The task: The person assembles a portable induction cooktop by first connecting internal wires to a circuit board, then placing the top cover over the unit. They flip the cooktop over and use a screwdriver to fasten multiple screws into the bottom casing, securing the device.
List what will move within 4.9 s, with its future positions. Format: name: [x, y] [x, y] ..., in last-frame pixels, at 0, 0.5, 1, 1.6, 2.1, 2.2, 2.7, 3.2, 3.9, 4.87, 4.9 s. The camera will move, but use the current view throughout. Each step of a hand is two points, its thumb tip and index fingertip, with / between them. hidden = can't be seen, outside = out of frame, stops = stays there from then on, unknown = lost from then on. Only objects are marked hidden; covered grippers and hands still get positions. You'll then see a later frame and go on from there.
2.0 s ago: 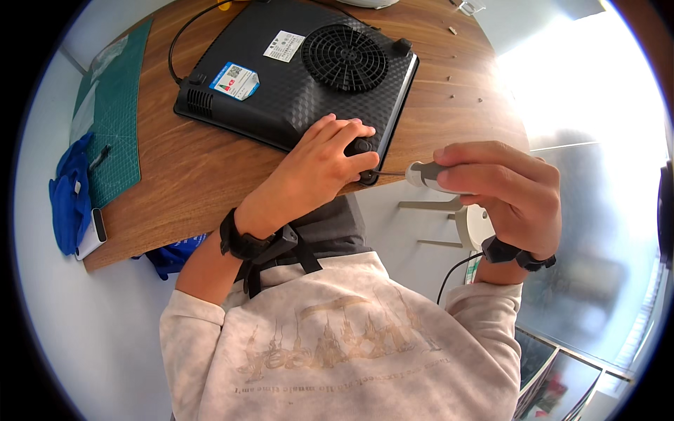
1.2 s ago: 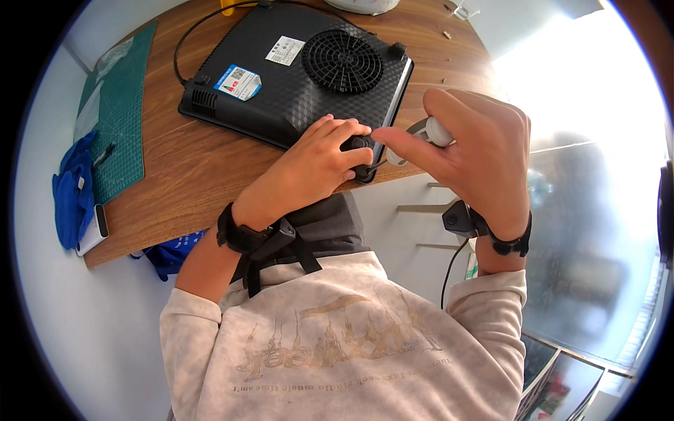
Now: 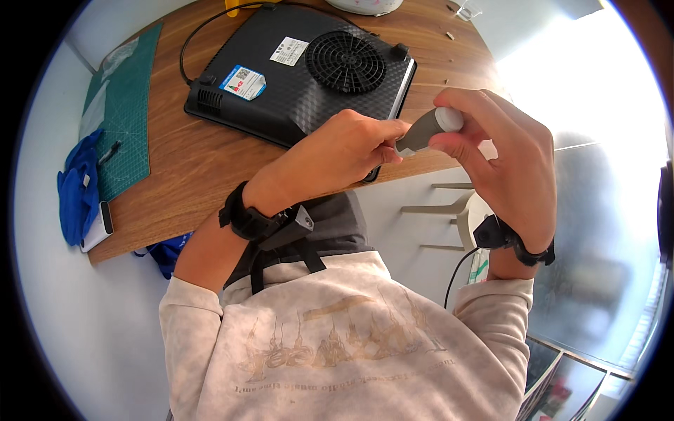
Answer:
grey and white screwdriver: [413, 140] [414, 150] [426, 148] [428, 133] [419, 143] [418, 141] [431, 135] [421, 148] [419, 140] [433, 141] [431, 142]
left hand: [400, 161]/[395, 142] [411, 170]/[426, 144] [403, 152]/[430, 140] [408, 154]/[431, 119] [389, 146]/[431, 118] [391, 149]/[429, 118] [450, 179]/[446, 150] [438, 181]/[449, 154] [439, 171]/[447, 147] [445, 181]/[451, 144] [445, 180]/[451, 144]
right hand: [435, 140]/[444, 105] [402, 132]/[462, 138] [443, 157]/[438, 119] [418, 138]/[427, 102] [444, 151]/[438, 114] [436, 150]/[437, 110] [401, 148]/[437, 134] [434, 161]/[430, 130] [432, 148]/[425, 115] [401, 127]/[441, 128] [403, 129]/[439, 127]

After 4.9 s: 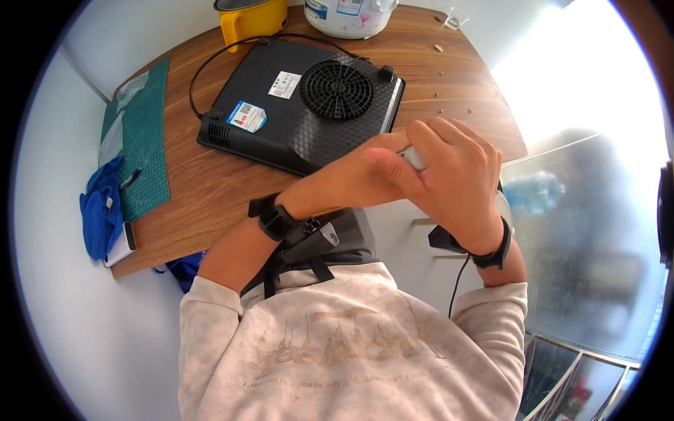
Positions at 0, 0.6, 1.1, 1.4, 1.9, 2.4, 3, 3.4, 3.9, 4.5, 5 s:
black induction cooktop: [301, 108] [301, 108] [301, 108] [301, 108] [301, 108] [301, 108] [301, 108] [303, 112] [302, 115] [301, 112] [291, 118]
grey and white screwdriver: [410, 159] [410, 149] [396, 166] [397, 165] [398, 168] [394, 160] [441, 172] [394, 178] [399, 180] [403, 161] [396, 97]
left hand: [426, 192]/[430, 158] [416, 190]/[420, 171] [412, 194]/[420, 163] [410, 203]/[406, 187] [413, 196]/[411, 178] [395, 208]/[399, 178] [218, 94]/[214, 86] [225, 91]/[209, 116] [209, 106]/[204, 120] [204, 132]/[196, 147] [248, 216]/[238, 209]
right hand: [381, 150]/[414, 144] [392, 156]/[418, 150] [393, 175]/[403, 151] [392, 176]/[419, 159] [389, 183]/[399, 153] [371, 161]/[410, 154] [422, 172]/[424, 160] [385, 188]/[385, 148] [383, 191]/[389, 148] [387, 180]/[393, 131] [395, 115]/[386, 86]

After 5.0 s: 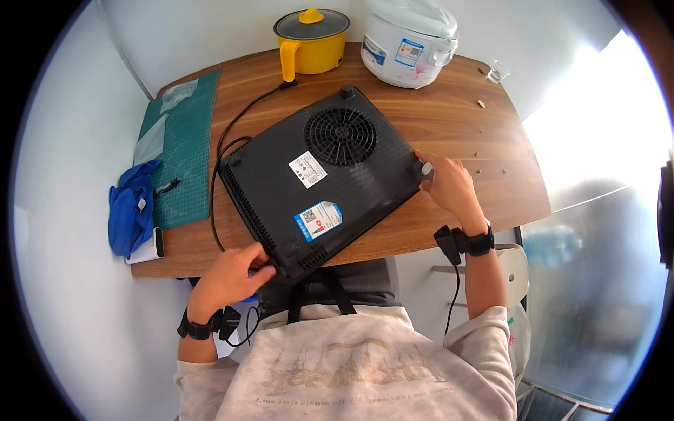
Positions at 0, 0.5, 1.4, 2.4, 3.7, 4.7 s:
black induction cooktop: [321, 181] [300, 164] [305, 153] stops
grey and white screwdriver: [427, 173] [384, 114] [399, 144] [406, 149] stops
small screw: [476, 155] [476, 155] [476, 155] [483, 160] [378, 203] [380, 202]
left hand: [271, 270]/[263, 261] [324, 269]/[318, 259] [348, 241]/[347, 224] [352, 231]/[341, 182] unknown
right hand: [424, 186]/[420, 154] [379, 128]/[379, 103] [402, 147]/[399, 120] [483, 159]/[483, 155] [382, 207]/[383, 204] [388, 207]/[384, 202]

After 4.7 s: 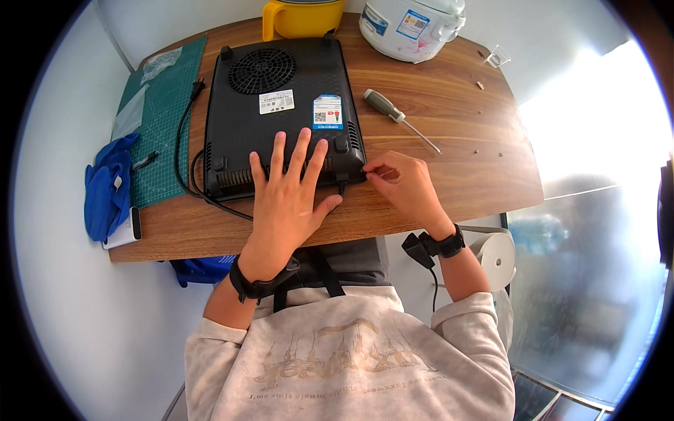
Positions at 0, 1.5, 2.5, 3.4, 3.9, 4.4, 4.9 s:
grey and white screwdriver: [394, 113] [385, 107] [430, 139] [415, 136] [418, 132] [399, 139] [398, 138]
right hand: [372, 175]/[368, 168] [396, 118]/[390, 101] [419, 146]/[432, 122] [397, 143]/[418, 126] [400, 141]/[439, 89] [418, 135]/[413, 109] [392, 131]/[421, 116]

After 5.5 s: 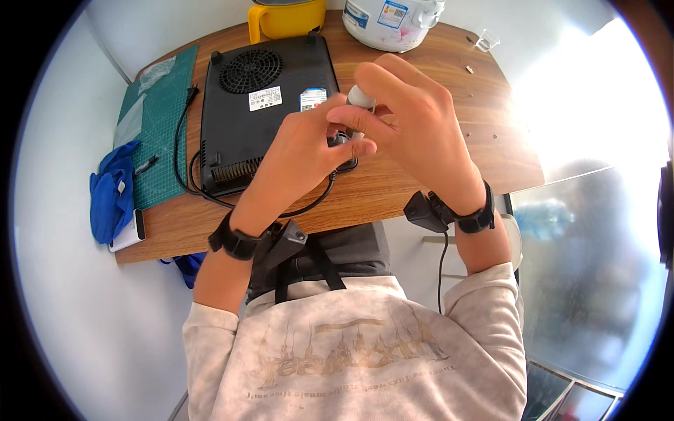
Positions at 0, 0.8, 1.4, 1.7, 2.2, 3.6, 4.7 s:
grey and white screwdriver: [356, 111] [350, 104] [374, 107] [366, 107] [375, 117] [378, 111] [389, 127]
left hand: [370, 143]/[352, 119] [360, 125]/[356, 108] [392, 128]/[376, 99] [376, 124]/[381, 108] [385, 139]/[384, 104] [388, 132]/[378, 107] [330, 155]/[343, 138]
right hand: [340, 114]/[357, 97] [356, 80]/[358, 73] [365, 89]/[376, 72] [389, 93]/[373, 77] [362, 92]/[403, 88] [387, 111]/[381, 89] [409, 127]/[393, 106]

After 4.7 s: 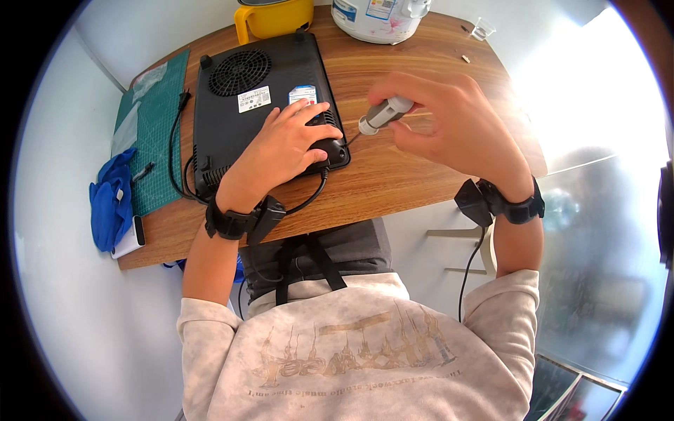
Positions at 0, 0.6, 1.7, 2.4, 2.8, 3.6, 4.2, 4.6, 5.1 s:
grey and white screwdriver: [376, 120] [376, 130] [381, 125] [361, 129] [352, 119] [331, 120] [358, 113] [348, 104] [357, 109]
left hand: [322, 153]/[335, 135] [322, 153]/[334, 135] [322, 153]/[335, 136] [324, 155]/[335, 137] [322, 155]/[331, 136] [350, 147]/[330, 145] [351, 141]/[347, 138] stops
right hand: [398, 119]/[379, 98] [408, 127]/[380, 113] [404, 125]/[383, 112] [380, 132]/[367, 110] [335, 126]/[351, 97] [341, 126]/[332, 104] [332, 89]/[378, 84] [345, 88]/[347, 65] [355, 93]/[366, 75]

